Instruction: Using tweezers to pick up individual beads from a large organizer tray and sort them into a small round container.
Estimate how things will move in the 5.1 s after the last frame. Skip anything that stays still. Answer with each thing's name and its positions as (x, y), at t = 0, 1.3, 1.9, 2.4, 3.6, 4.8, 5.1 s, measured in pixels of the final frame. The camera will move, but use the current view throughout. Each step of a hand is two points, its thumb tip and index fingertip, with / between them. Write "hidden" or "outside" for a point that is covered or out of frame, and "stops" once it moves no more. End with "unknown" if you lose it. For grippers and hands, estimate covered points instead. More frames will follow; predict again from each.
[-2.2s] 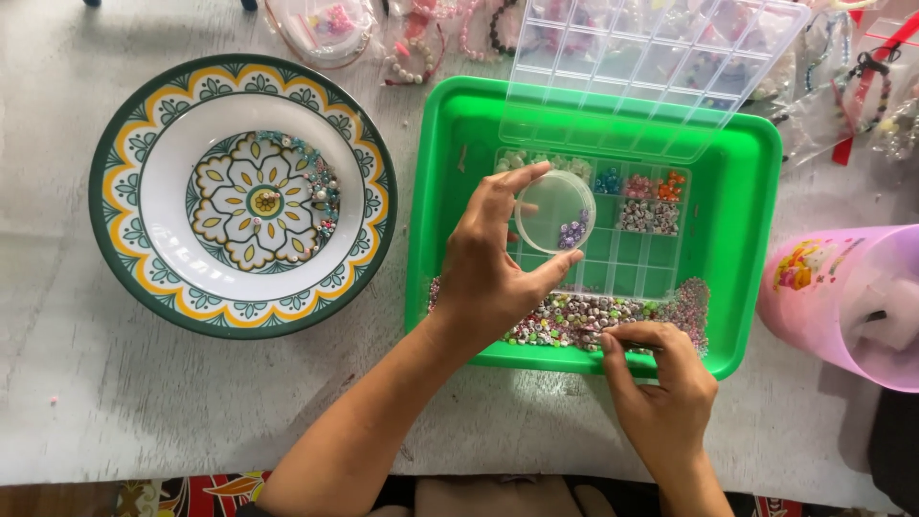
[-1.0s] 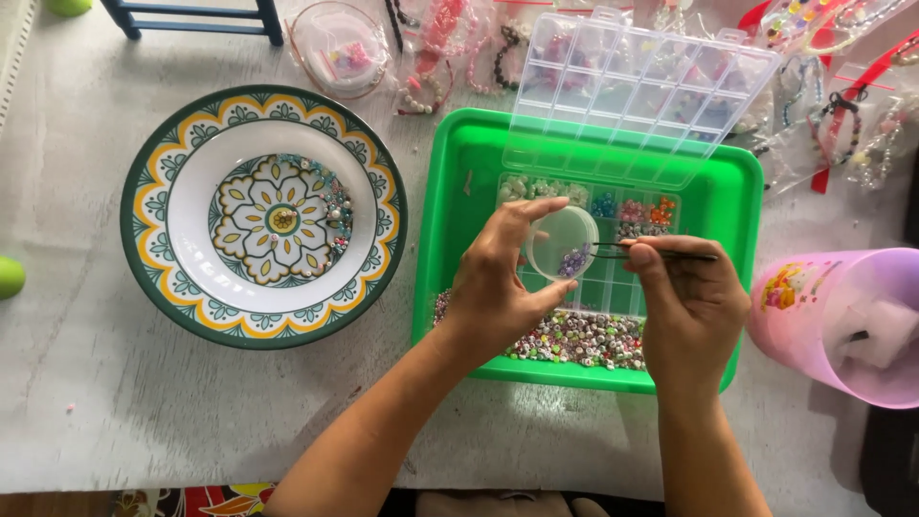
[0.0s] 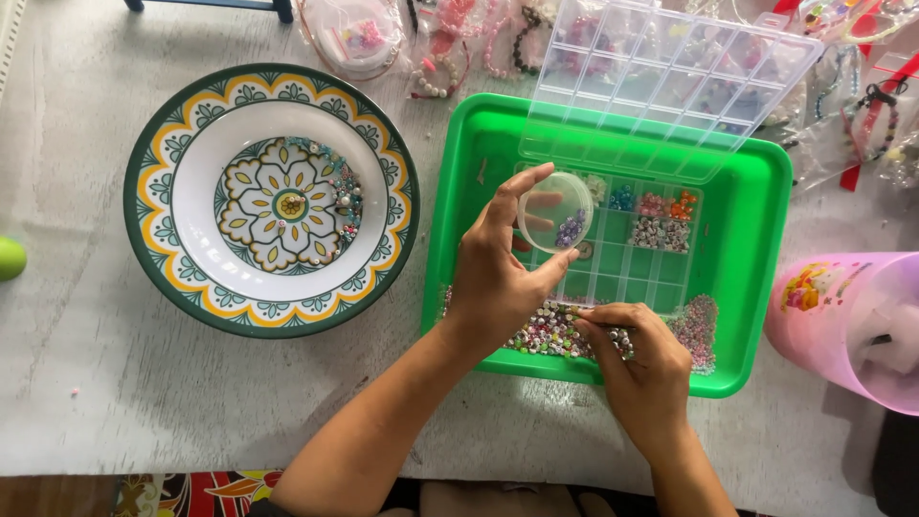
small round clear container: (554, 211) (505, 181) (557, 215) (552, 211) (573, 226) (638, 160) (644, 177)
black tweezers: (592, 317) (525, 315) (640, 237) (576, 315) (693, 254) (709, 184) (706, 185)
bunch of purple beads: (570, 228) (534, 191) (575, 231) (568, 226) (578, 243) (620, 182) (620, 196)
left hand: (575, 255)/(549, 172) (536, 216)/(477, 140) (575, 260)/(553, 169) (570, 255)/(548, 168) (581, 273)/(576, 179) (620, 207)/(659, 112) (606, 218)/(672, 137)
right hand: (581, 324)/(589, 318) (506, 321)/(511, 315) (632, 230)/(646, 233) (557, 318)/(563, 314) (683, 247)/(695, 245) (716, 181)/(713, 171) (706, 182)/(708, 173)

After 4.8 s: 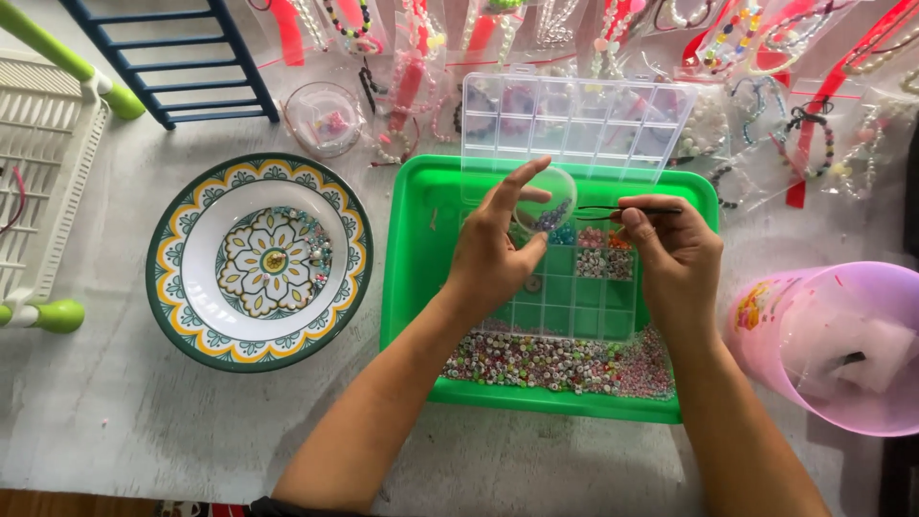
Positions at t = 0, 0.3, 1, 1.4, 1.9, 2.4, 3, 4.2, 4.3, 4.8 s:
small round clear container: (544, 198) (554, 212) (564, 226) (581, 227) (588, 230) (591, 229) (588, 222) (531, 197) stops
black tweezers: (620, 213) (617, 214) (600, 232) (614, 241) (625, 241) (629, 243) (622, 241) (585, 239) stops
bunch of purple beads: (550, 218) (554, 231) (552, 241) hidden hidden hidden (562, 267) stops
left hand: (543, 240)/(546, 157) (534, 251)/(563, 176) (530, 251)/(572, 201) (532, 247)/(582, 217) (534, 243)/(593, 224) (542, 238)/(596, 225) (545, 239)/(588, 218) (527, 235)/(520, 172) stops
right hand: (625, 209)/(623, 201) (615, 211)/(617, 203) (598, 227)/(599, 222) (611, 236)/(612, 228) (611, 238)/(610, 235) (605, 243)/(608, 239) (619, 235)/(617, 232) (578, 239)/(579, 236) stops

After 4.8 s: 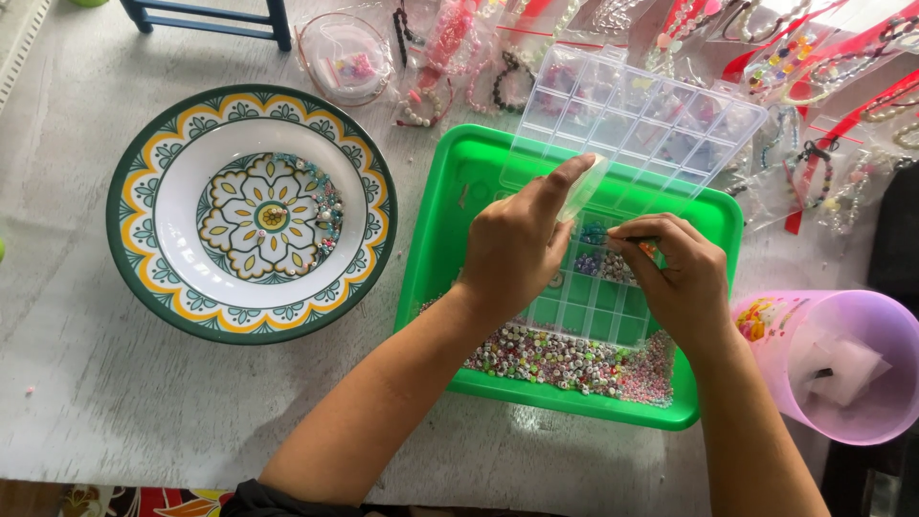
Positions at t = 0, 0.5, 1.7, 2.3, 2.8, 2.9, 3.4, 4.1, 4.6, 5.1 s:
small round clear container: (583, 188) (583, 187) (576, 282) (580, 295) (589, 311) (587, 312) (586, 302) stops
black tweezers: (623, 238) (640, 250) (668, 377) (654, 374) (654, 349) (661, 340) (642, 363) (654, 361) (643, 362) (633, 359)
left hand: (563, 227)/(586, 159) (565, 222)/(586, 160) (595, 334)/(567, 244) (593, 343)/(579, 258) (590, 356)/(598, 279) (590, 355)/(598, 280) (593, 347)/(592, 267) stops
right hand: (613, 241)/(616, 233) (638, 252)/(644, 248) (669, 378)/(676, 377) (644, 373)/(656, 371) (657, 349)/(669, 352) (661, 340)/(670, 338) (637, 362)/(649, 361) (646, 357)/(661, 360) (634, 358)/(650, 358) (625, 357)/(637, 357)

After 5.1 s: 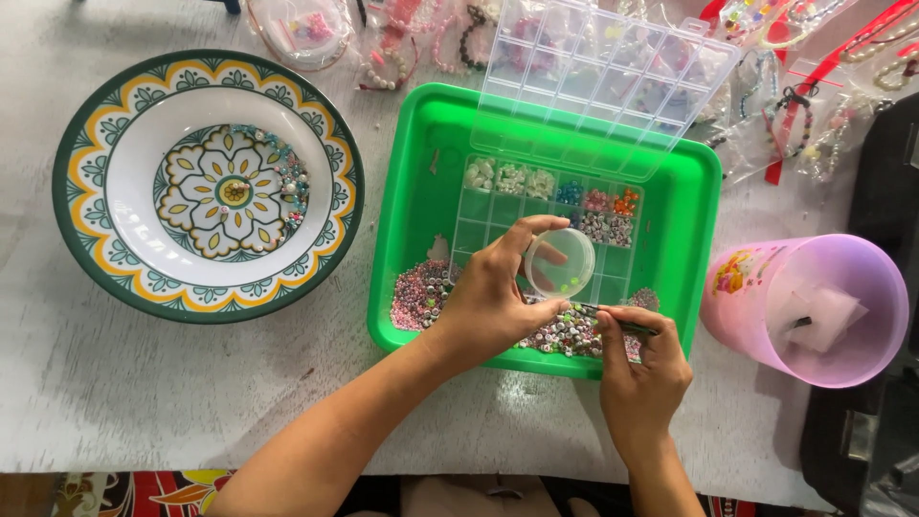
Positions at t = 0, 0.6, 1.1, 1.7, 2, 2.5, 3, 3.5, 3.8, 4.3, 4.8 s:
black tweezers: (615, 319) (619, 329) (616, 330) (596, 336) (640, 325) (640, 322) (639, 326) (640, 329) (648, 297) (644, 329) (634, 338)
right hand: (607, 317)/(619, 316) (611, 327)/(625, 326) (605, 330)/(618, 331) (577, 338)/(586, 330) (633, 324)/(645, 324) (630, 321)/(643, 319) (631, 323)/(644, 322) (630, 327)/(643, 326) (639, 293)/(656, 295) (634, 328)/(647, 325) (625, 341)/(634, 337)

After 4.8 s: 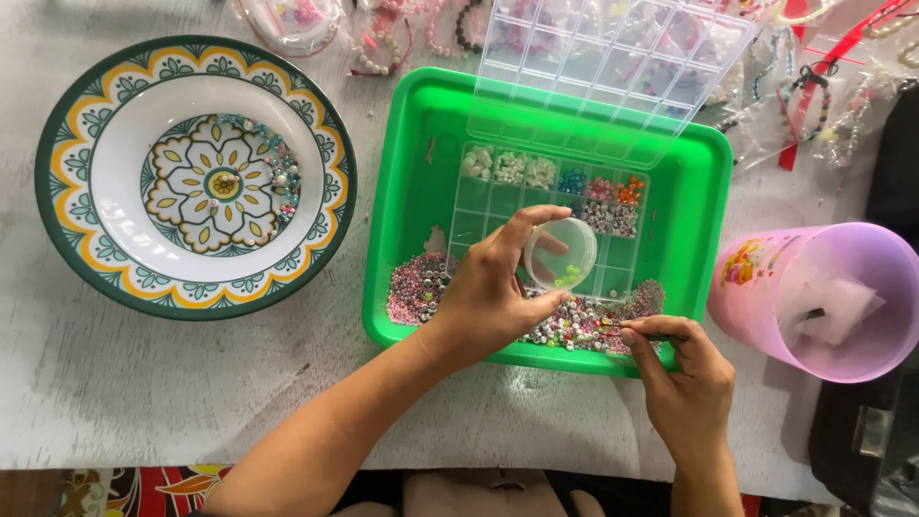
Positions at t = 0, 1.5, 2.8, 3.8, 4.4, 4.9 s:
black tweezers: (638, 330) (653, 315) (625, 333) (634, 322) (611, 331) (597, 334)
right hand: (629, 333)/(638, 329) (643, 313)/(652, 315) (616, 335)/(622, 334) (620, 325)/(633, 324) (597, 332)/(604, 329) (586, 339)/(592, 334)

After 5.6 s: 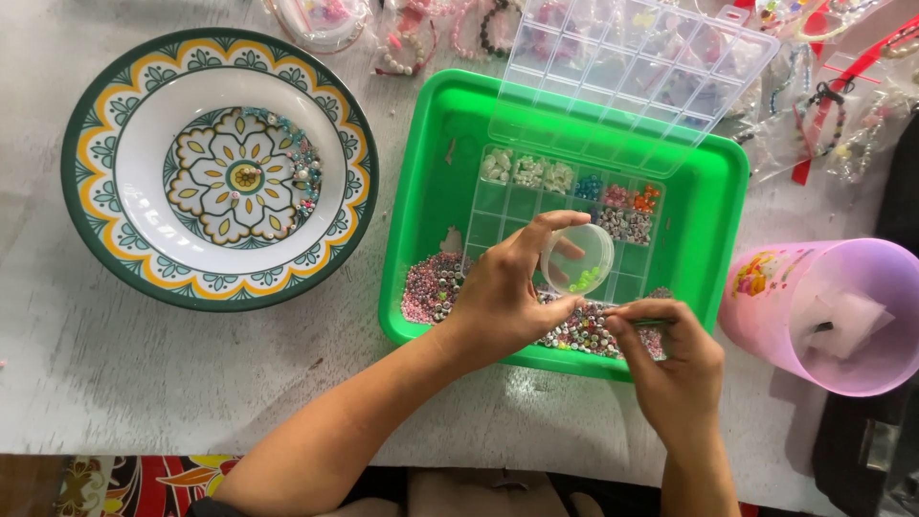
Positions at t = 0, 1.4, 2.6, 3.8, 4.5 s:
small round clear container: (577, 258) (569, 245) (542, 214) (524, 205) (524, 208)
black tweezers: (629, 319) (610, 336) (667, 345) (612, 335) (575, 307)
left hand: (582, 303)/(584, 224) (579, 290)/(573, 207) (569, 259)/(526, 174) (542, 253)/(522, 166) (541, 255)/(524, 167)
right hand: (613, 320)/(623, 315) (595, 334)/(601, 328) (646, 339)/(653, 342) (593, 334)/(592, 332) (560, 310)/(564, 306)

